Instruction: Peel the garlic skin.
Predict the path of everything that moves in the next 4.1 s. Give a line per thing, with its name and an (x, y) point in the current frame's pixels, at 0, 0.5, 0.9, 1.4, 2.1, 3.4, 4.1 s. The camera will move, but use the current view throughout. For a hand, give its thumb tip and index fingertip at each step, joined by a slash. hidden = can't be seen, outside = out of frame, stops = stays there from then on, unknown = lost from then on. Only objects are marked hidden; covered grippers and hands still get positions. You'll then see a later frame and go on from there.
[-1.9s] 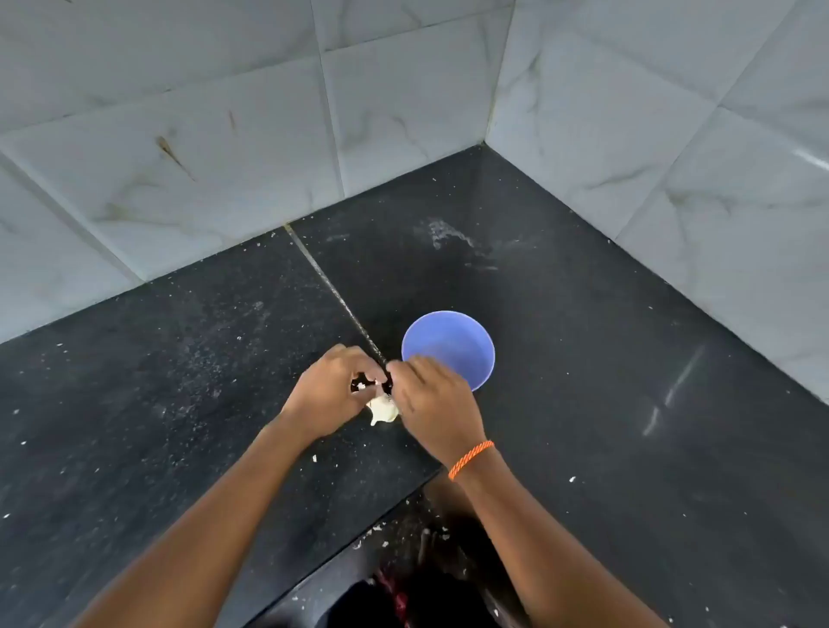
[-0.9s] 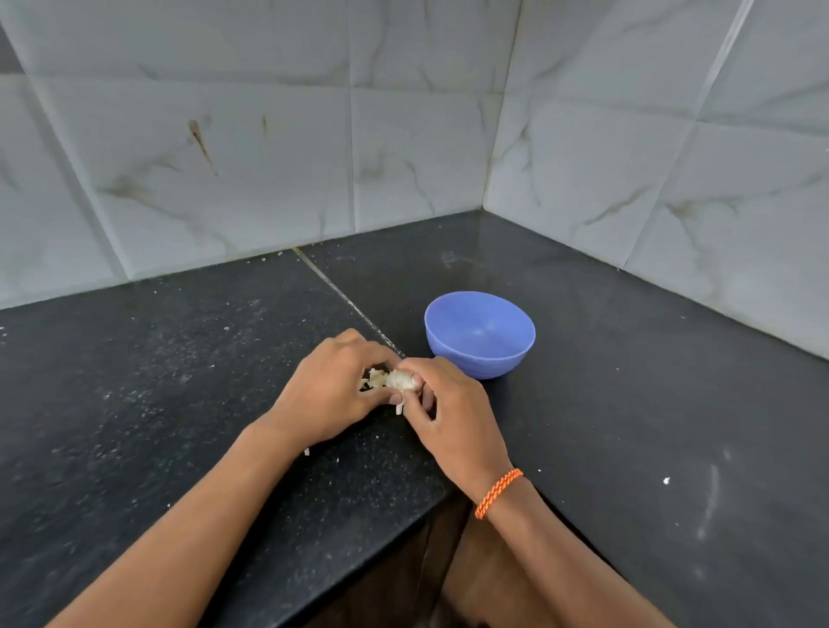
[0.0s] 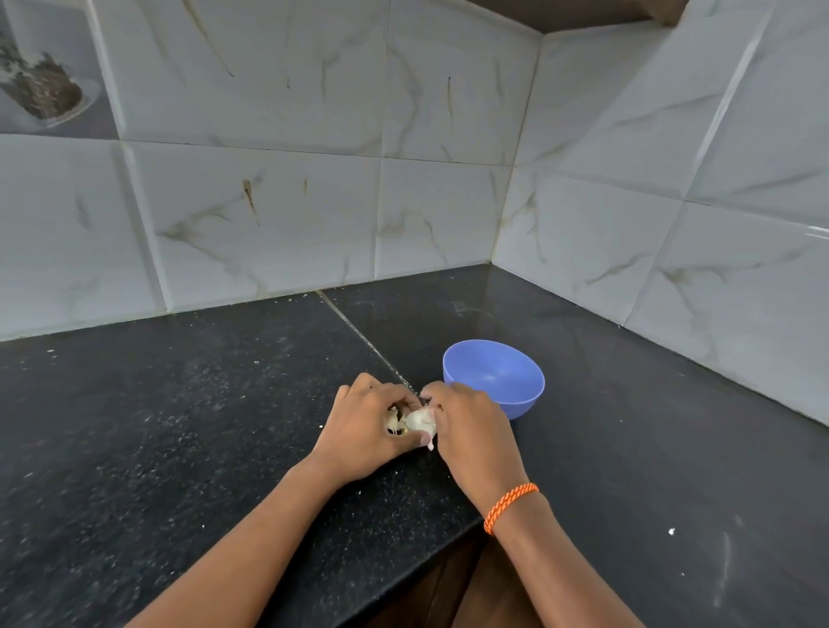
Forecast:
white garlic bulb: (420, 421) (415, 413) (410, 408) (416, 411) (418, 413) (412, 412) (429, 399)
left hand: (429, 434)/(418, 408) (406, 411)/(414, 390) (397, 408)/(408, 389) (406, 406)/(420, 391) (412, 408)/(421, 397) (372, 403)/(403, 398) (385, 400)/(412, 381)
right hand: (431, 410)/(425, 387) (412, 419)/(419, 390) (435, 414)/(424, 387) (431, 410)/(430, 391) (419, 415)/(421, 385) (412, 420)/(406, 390) (429, 409)/(426, 378)

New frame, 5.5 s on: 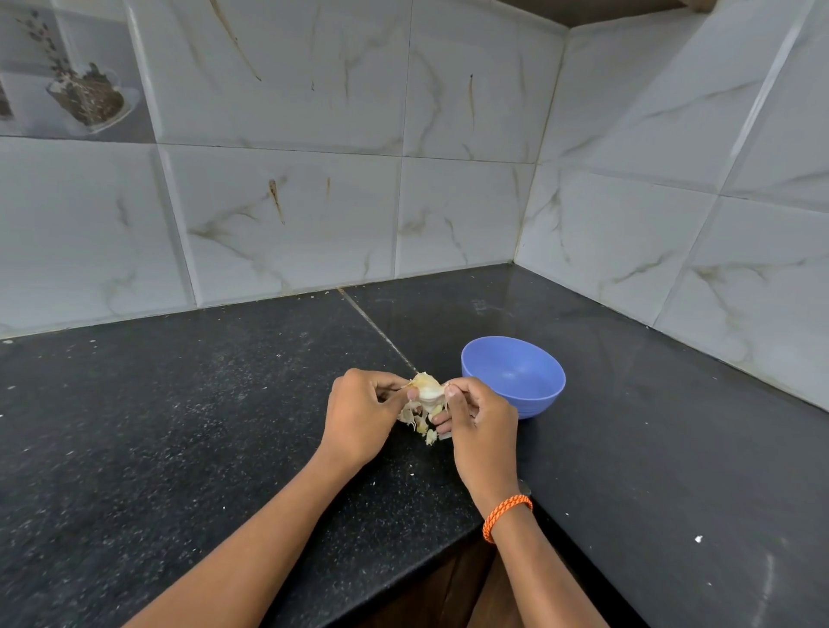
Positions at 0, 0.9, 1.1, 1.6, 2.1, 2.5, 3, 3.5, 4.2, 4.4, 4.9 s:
white garlic bulb: (427, 391) (439, 383) (443, 384) (438, 382) (432, 379) (434, 380) (434, 382) (435, 381) (432, 381) (437, 378) (434, 374)
left hand: (413, 390)/(418, 387) (420, 383)/(421, 401) (411, 379)/(419, 389) (409, 405)/(416, 374) (411, 394)/(400, 389) (408, 395)/(413, 386) (401, 384)/(406, 386) (409, 395)/(409, 379) (409, 374)/(416, 378) (404, 369)/(412, 374) (421, 389)/(425, 377)
right hand: (454, 385)/(442, 389) (441, 384)/(426, 375) (449, 386)/(431, 384) (443, 383)/(443, 365) (435, 378)/(439, 366) (436, 377)/(440, 366) (438, 380)/(441, 367) (437, 378)/(440, 367) (436, 376)/(432, 367) (442, 377)/(435, 365) (441, 374)/(442, 358)

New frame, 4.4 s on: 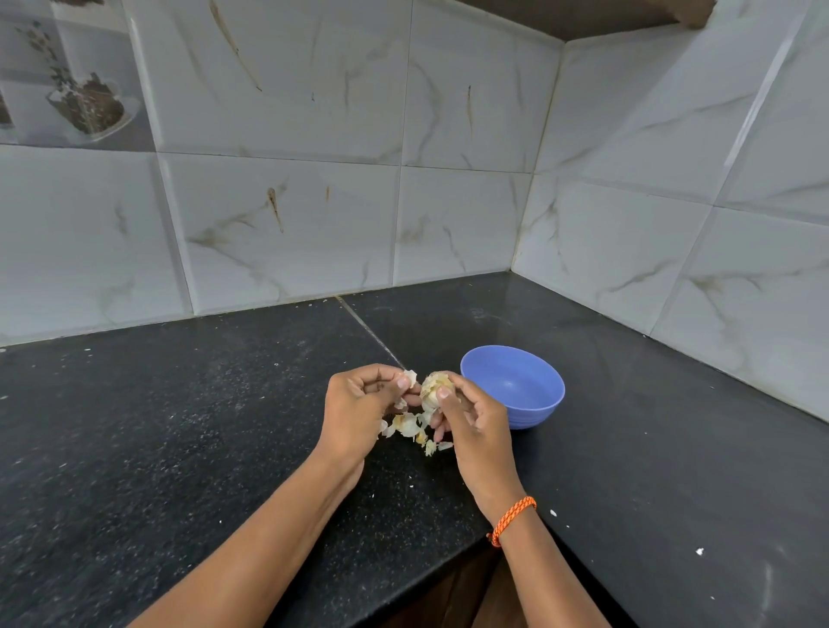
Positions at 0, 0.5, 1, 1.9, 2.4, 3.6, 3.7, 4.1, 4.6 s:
left hand: (404, 379)/(411, 384) (420, 400)/(424, 388) (414, 390)/(419, 399) (407, 390)/(392, 401) (398, 402)/(408, 390) (405, 391)/(399, 389) (403, 393)/(400, 386) (396, 400)/(411, 389) (423, 390)/(430, 381)
right hand: (442, 387)/(435, 375) (441, 385)/(441, 369) (444, 386)/(439, 366) (438, 390)/(441, 372) (428, 396)/(441, 381) (425, 398)/(439, 380) (424, 398)/(439, 380) (422, 401)/(438, 380) (423, 409)/(434, 379)

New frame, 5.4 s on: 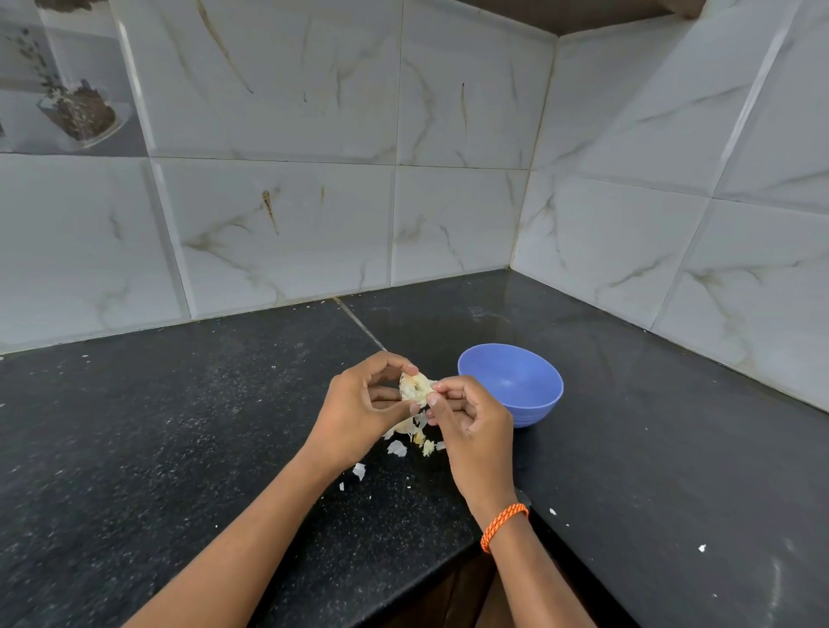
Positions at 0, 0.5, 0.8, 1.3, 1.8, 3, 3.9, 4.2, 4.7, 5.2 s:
white garlic bulb: (416, 388) (407, 395) (413, 392) (405, 394) (408, 393) (408, 404) (412, 404) (415, 406) (407, 389) (405, 383)
left hand: (419, 405)/(416, 375) (414, 390)/(416, 380) (411, 384)/(419, 377) (402, 388)/(411, 378) (407, 388)/(414, 379) (404, 397)/(409, 389) (407, 400)/(410, 394) (408, 401)/(409, 395) (410, 397)/(413, 360) (398, 386)/(406, 364)
right hand: (436, 395)/(433, 391) (426, 401)/(422, 396) (431, 393)/(430, 384) (423, 398)/(420, 399) (430, 395)/(426, 396) (429, 395)/(417, 387) (431, 397)/(421, 389) (432, 398)/(422, 391) (430, 391)/(425, 375) (430, 402)/(417, 403)

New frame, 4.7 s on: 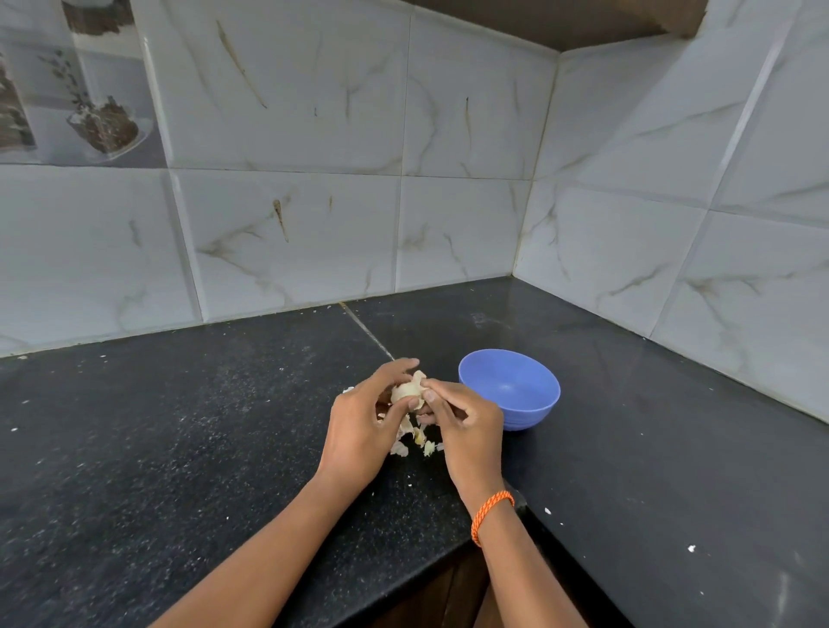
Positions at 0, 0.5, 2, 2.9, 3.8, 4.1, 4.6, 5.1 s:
white garlic bulb: (409, 391) (407, 385) (392, 376) (409, 387) (400, 384) stops
left hand: (412, 399)/(415, 363) (401, 388)/(409, 367) (389, 381)/(388, 364) (414, 386)/(419, 375) (407, 382)/(395, 385) (405, 386)/(402, 381) (401, 389)/(401, 388) (394, 383)/(398, 381)
right hand: (432, 393)/(427, 378) (431, 404)/(419, 404) (420, 389)/(413, 377) (429, 378)/(413, 384) (401, 395)/(404, 359) (407, 395)/(408, 364) (408, 395)/(404, 374) (404, 401)/(411, 357)

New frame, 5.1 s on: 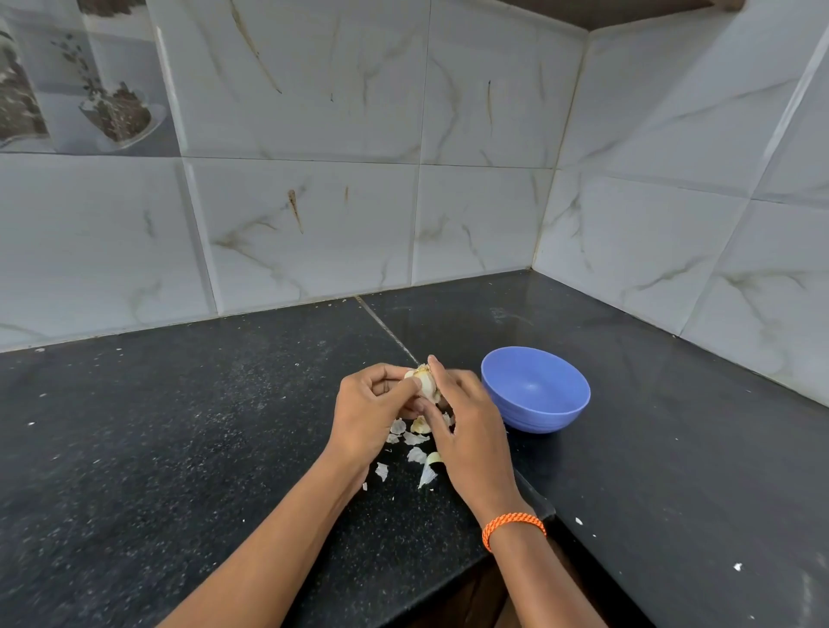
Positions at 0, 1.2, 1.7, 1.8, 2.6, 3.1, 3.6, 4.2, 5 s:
left hand: (414, 382)/(419, 380) (398, 375)/(424, 391) (415, 388)/(430, 408) (412, 381)/(440, 389) (395, 376)/(419, 358) (394, 380)/(423, 355) (415, 372)/(416, 361) (407, 370)/(427, 375) (400, 371)/(426, 383)
right hand: (426, 401)/(433, 355) (421, 394)/(413, 369) (432, 384)/(424, 377) (435, 382)/(424, 371) (449, 376)/(444, 364) (461, 378)/(455, 367) (436, 390)/(433, 370) (434, 385)/(420, 365) (454, 377)/(428, 378)

